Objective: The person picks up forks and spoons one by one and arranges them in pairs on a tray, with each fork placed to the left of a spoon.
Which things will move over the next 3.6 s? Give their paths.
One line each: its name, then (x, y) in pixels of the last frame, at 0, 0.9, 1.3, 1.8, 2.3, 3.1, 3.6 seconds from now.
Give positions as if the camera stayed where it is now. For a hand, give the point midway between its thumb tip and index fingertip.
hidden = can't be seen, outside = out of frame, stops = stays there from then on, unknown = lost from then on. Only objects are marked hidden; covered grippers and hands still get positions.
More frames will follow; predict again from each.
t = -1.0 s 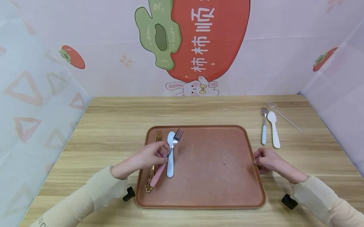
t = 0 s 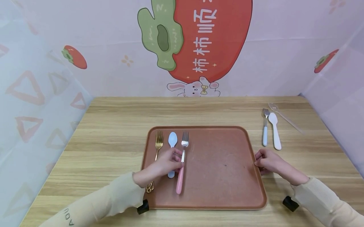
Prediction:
left hand: (180, 161) (185, 160) (187, 161) (186, 160) (185, 160) (169, 151) (153, 144)

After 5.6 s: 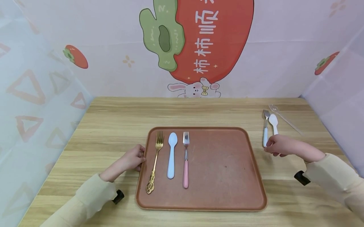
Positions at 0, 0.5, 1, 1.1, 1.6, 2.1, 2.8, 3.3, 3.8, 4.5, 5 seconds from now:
clear plastic spoon: (285, 119) (285, 119) (285, 119) (285, 119) (285, 119) (285, 120) (285, 119) (286, 122) (289, 123) (282, 127) (273, 131)

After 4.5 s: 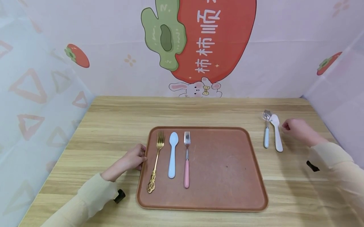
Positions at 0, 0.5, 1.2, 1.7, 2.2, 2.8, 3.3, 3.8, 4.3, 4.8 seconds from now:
clear plastic spoon: (283, 127) (274, 131) (262, 137) (255, 142) (246, 148) (236, 153) (228, 156) (219, 159) (211, 159) (204, 158)
right hand: (283, 129) (274, 133) (263, 139) (256, 144) (248, 149) (238, 156) (228, 160) (217, 162) (209, 161) (201, 161)

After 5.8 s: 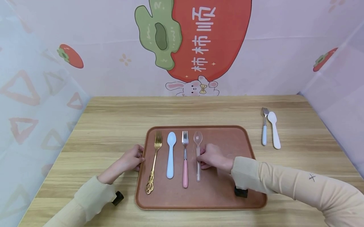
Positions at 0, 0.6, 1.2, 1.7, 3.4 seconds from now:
right hand: (196, 159) (195, 160) (206, 157) (215, 154) (257, 128)

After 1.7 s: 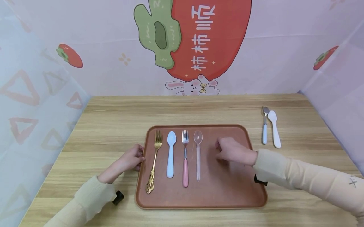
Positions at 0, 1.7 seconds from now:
right hand: (215, 154) (257, 127)

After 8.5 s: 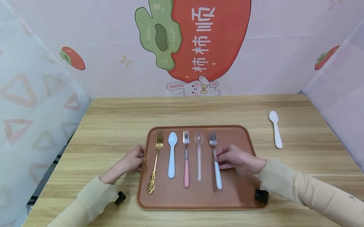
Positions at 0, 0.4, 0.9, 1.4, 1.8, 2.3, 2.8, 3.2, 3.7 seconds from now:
right hand: (212, 160) (211, 161) (211, 162) (211, 161) (209, 161) (210, 159) (211, 159) (216, 156) (227, 151)

